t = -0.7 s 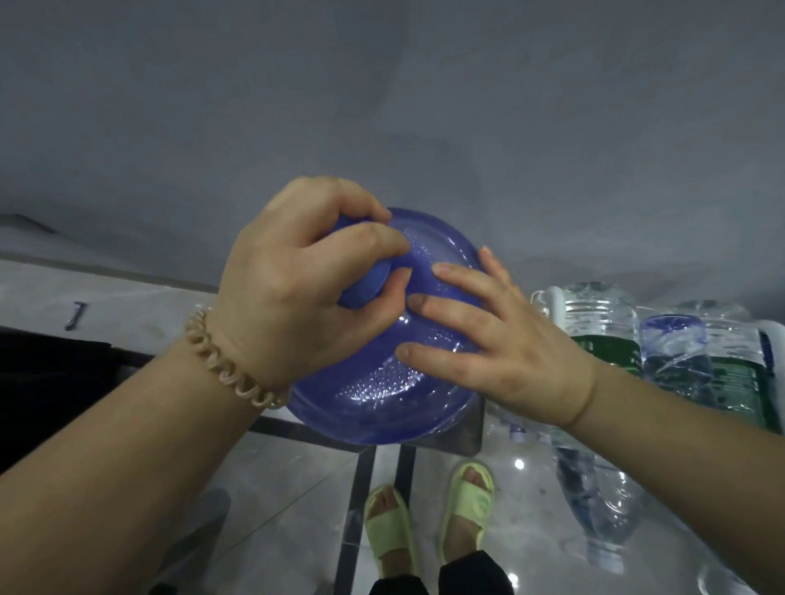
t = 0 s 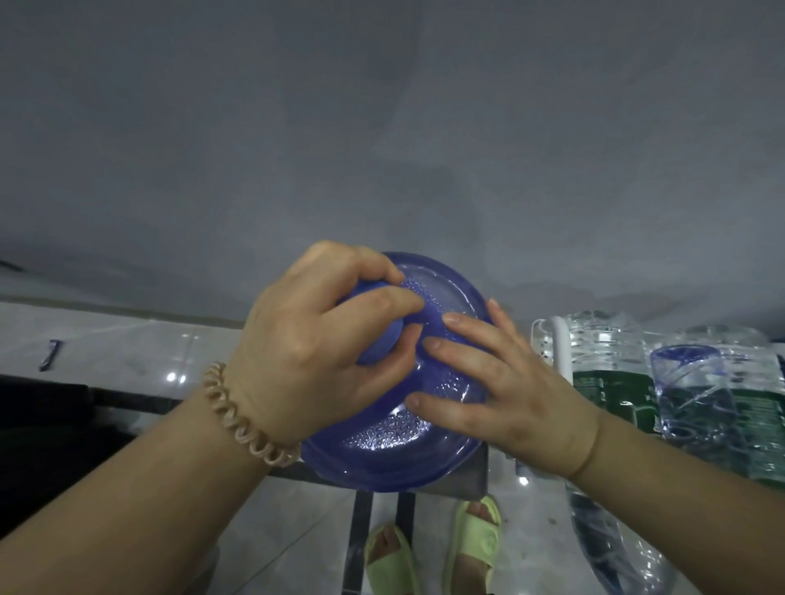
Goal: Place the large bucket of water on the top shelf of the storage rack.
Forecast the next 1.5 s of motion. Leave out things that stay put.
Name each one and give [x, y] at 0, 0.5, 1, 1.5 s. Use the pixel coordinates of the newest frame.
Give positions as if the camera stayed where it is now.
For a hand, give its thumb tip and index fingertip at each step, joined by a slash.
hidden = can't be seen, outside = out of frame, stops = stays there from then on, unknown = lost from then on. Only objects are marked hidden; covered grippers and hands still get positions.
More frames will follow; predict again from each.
large blue water jug: [392, 372] [400, 377] [413, 386] [429, 399]
left hand: [404, 312]/[400, 297] [418, 327]/[413, 321] [441, 348]/[438, 338] [471, 363]/[471, 354]
right hand: [430, 386]/[411, 381] [442, 391]/[421, 387] [462, 405]/[440, 399] [493, 413]/[464, 402]

